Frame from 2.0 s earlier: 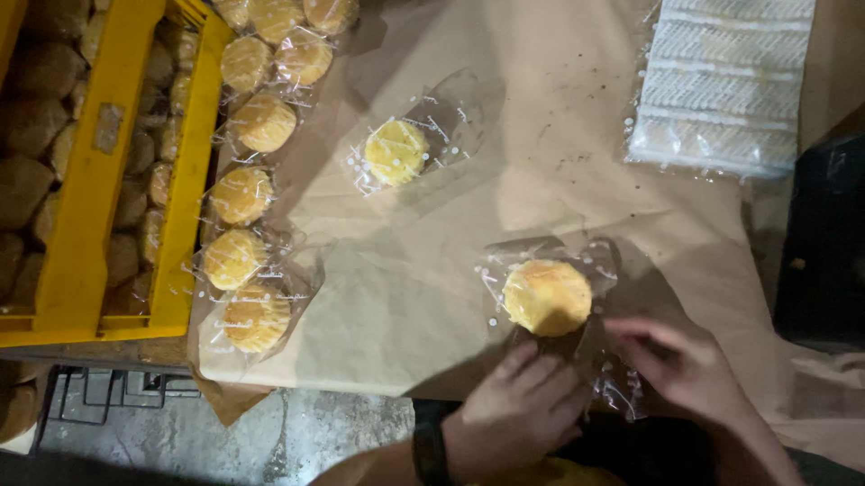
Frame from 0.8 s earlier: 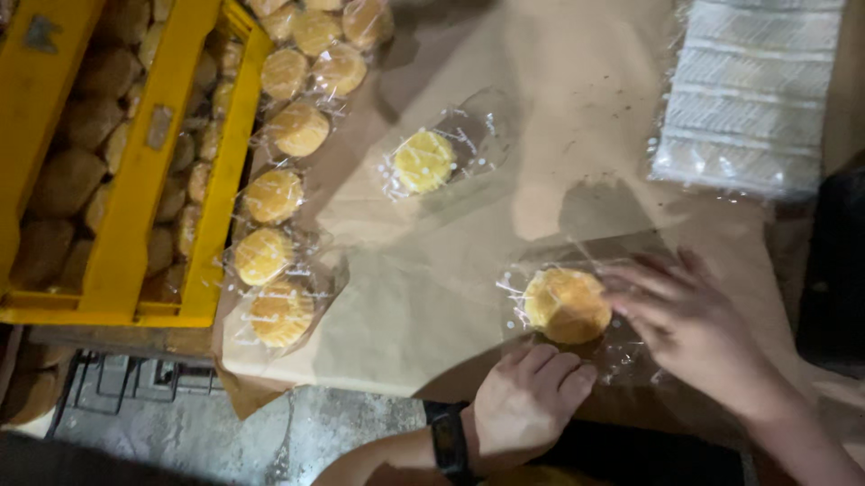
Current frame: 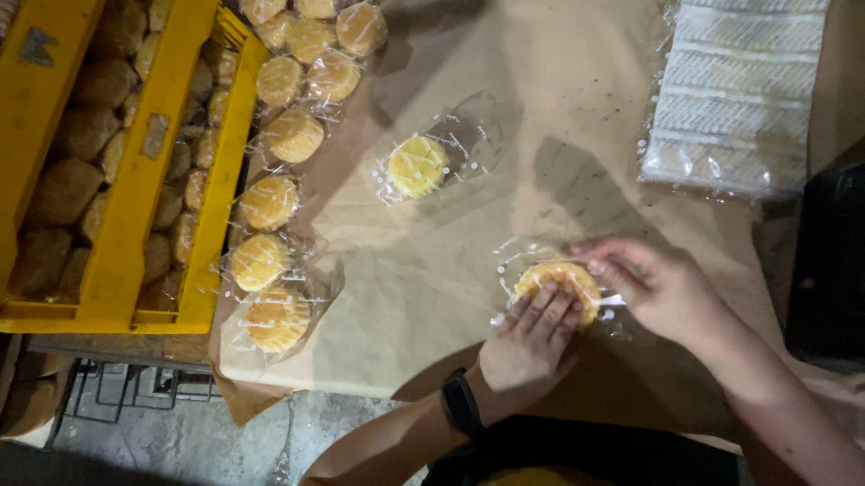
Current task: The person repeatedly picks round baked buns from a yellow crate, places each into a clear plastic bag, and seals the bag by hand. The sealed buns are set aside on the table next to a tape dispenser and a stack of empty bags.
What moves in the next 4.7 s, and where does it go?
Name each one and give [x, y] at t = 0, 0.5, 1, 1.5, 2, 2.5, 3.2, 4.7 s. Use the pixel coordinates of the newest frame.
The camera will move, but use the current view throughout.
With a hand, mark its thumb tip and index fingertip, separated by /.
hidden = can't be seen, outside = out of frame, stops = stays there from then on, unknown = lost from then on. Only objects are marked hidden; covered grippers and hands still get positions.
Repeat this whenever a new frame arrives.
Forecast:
golden-orange bun in clear plastic wrapper: [558, 293] [560, 290] [567, 272] [564, 251] [565, 254] [563, 255] [560, 247] [611, 318]
left hand: [577, 356]/[577, 303] [565, 331]/[524, 269] [547, 307]/[564, 274] [563, 295]/[562, 267] [569, 305]/[565, 279] [566, 307]/[570, 272] [557, 292]/[554, 247] [616, 348]/[612, 322]
right hand: [594, 270]/[585, 255] [593, 327]/[593, 317] [749, 336]/[761, 307] outside [747, 362]/[728, 363] [583, 297]/[599, 281] [615, 267]/[625, 260] [635, 350]/[643, 328]

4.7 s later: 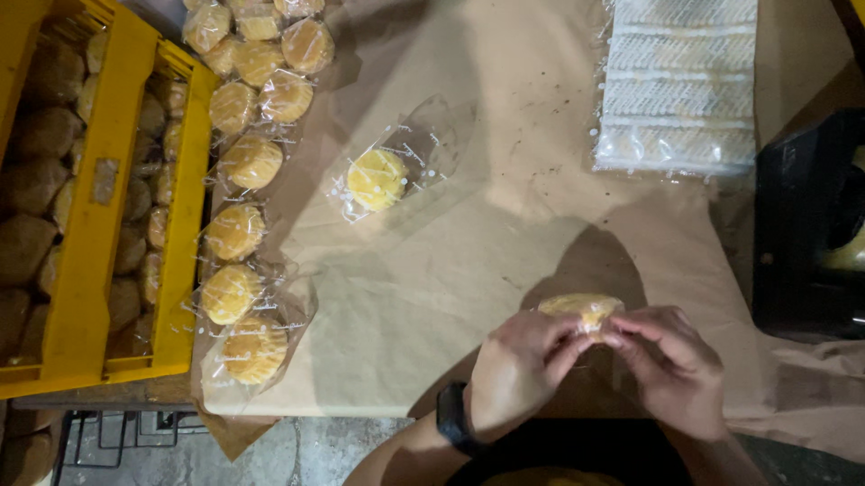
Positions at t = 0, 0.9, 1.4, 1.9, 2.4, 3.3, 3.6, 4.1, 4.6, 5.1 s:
golden-orange bun in clear plastic wrapper: [581, 312] [588, 315] [588, 301] [593, 296] [591, 294] [580, 276] [592, 295] [594, 288] [591, 273] [590, 266]
left hand: [586, 344]/[580, 318] [564, 328]/[578, 306] [560, 329]/[581, 313] [568, 326]/[586, 309] [571, 331]/[589, 306] [553, 299]/[544, 252] [566, 315]/[563, 269] [566, 311]/[559, 262] [560, 300]/[574, 270] [586, 291]/[588, 265]
right hand: [608, 342]/[613, 319] [601, 305]/[595, 296] [844, 286]/[850, 288] [767, 363]/[749, 365] [603, 327]/[614, 305] [588, 327]/[596, 303] [637, 331]/[639, 287] [670, 326]/[665, 289] [604, 307]/[628, 271] [609, 294]/[616, 278]

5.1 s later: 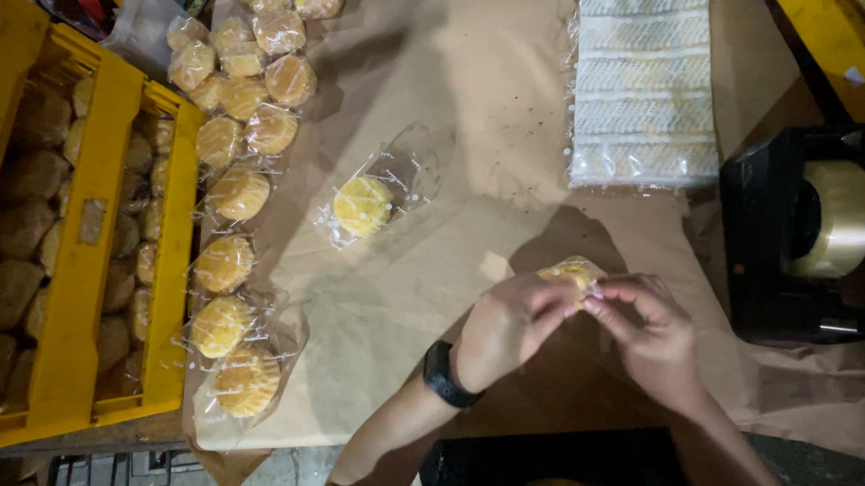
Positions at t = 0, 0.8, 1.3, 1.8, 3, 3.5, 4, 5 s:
golden-orange bun in clear plastic wrapper: [572, 281] [570, 274] [579, 275] [579, 274] [570, 257] [254, 59] [192, 116] [192, 116]
pale yellow bun in clear plastic wrapper: [362, 205] [362, 205] [362, 205] [362, 205] [362, 205] [362, 205] [524, 276] [555, 295]
left hand: [569, 306]/[569, 281] [549, 279]/[557, 258] [556, 301]/[570, 289] [558, 300]/[571, 287] [564, 272]/[555, 232] [319, 127]/[283, 87] [522, 319]/[496, 239] [550, 432]/[558, 407]
right hand: [593, 307]/[599, 291] [588, 261]/[581, 255] [823, 299]/[829, 296] [817, 359]/[801, 367] [606, 285]/[628, 270] [611, 276]/[624, 275] [598, 284]/[609, 257] [611, 303]/[602, 279]

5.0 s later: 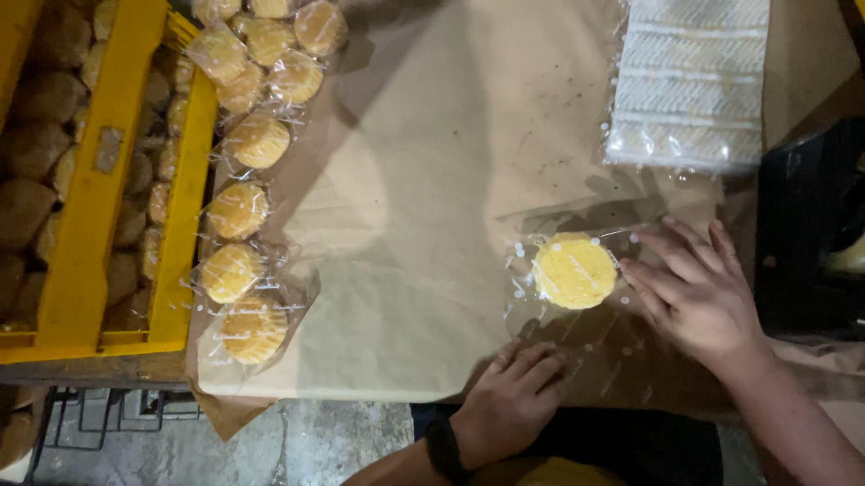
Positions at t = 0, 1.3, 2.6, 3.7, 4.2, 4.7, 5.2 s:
pale yellow bun in clear plastic wrapper: [574, 271] [577, 267] [591, 246] [586, 229] [584, 230] [588, 222] [586, 208]
left hand: [555, 403]/[565, 379] [574, 249]/[571, 243] [584, 295]/[593, 254] [582, 282]/[590, 255] [574, 286]/[593, 244] [568, 263]/[594, 223] [579, 239]/[586, 201]
right hand: [630, 284]/[625, 259] [633, 198]/[636, 191] [638, 319]/[612, 288] [720, 355]/[706, 351] [602, 272]/[615, 261] [596, 263]/[621, 249] [603, 241]/[636, 218]

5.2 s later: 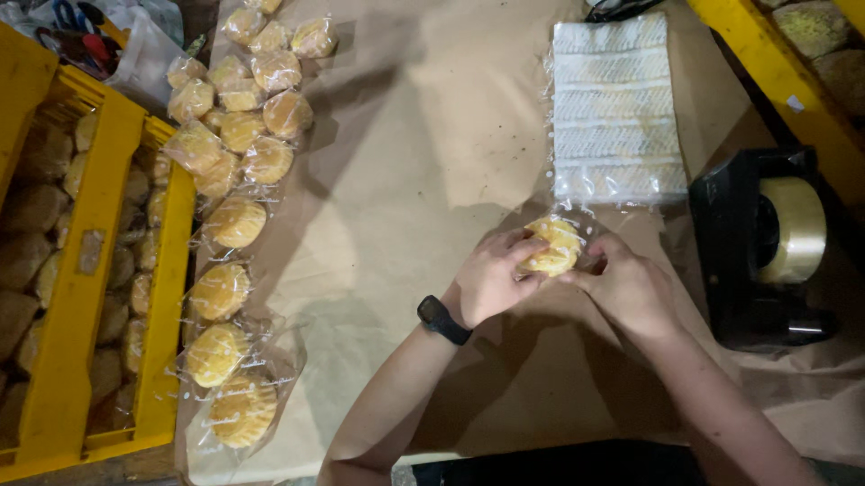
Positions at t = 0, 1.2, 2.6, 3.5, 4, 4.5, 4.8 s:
pale yellow bun in clear plastic wrapper: [549, 247] [579, 308] [549, 297] [551, 301] [554, 309] [591, 340] [586, 341]
left hand: [546, 277]/[546, 242] [554, 337]/[552, 307] [549, 331]/[541, 263] [547, 328]/[550, 270] [546, 338]/[556, 279] [575, 374]/[591, 309] [568, 374]/[593, 311]
right hand: [570, 275]/[596, 250] [601, 334]/[612, 302] [602, 308]/[593, 306] [602, 323]/[581, 305] [611, 336]/[597, 319] [775, 442]/[793, 411] [650, 399]/[631, 361]

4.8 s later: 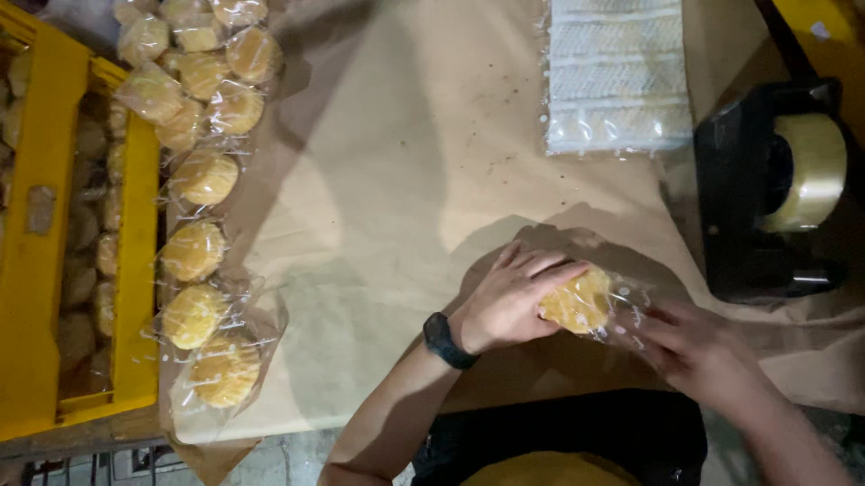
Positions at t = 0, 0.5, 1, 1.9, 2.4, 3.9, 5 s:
pale yellow bun in clear plastic wrapper: [576, 297] [577, 297] [562, 282] [558, 281] [551, 275] [550, 292] [559, 312]
left hand: [556, 331]/[584, 266] [561, 325]/[584, 264] [571, 314]/[533, 239] [571, 312]/[533, 233] [466, 302]/[464, 273] [554, 303]/[535, 259] [553, 293]/[560, 279]
right hand: [638, 353]/[621, 317] [631, 351]/[619, 329] [748, 359]/[756, 334] [632, 247]/[639, 248] [581, 296]/[602, 273] [583, 317]/[586, 289] [577, 300]/[573, 278]

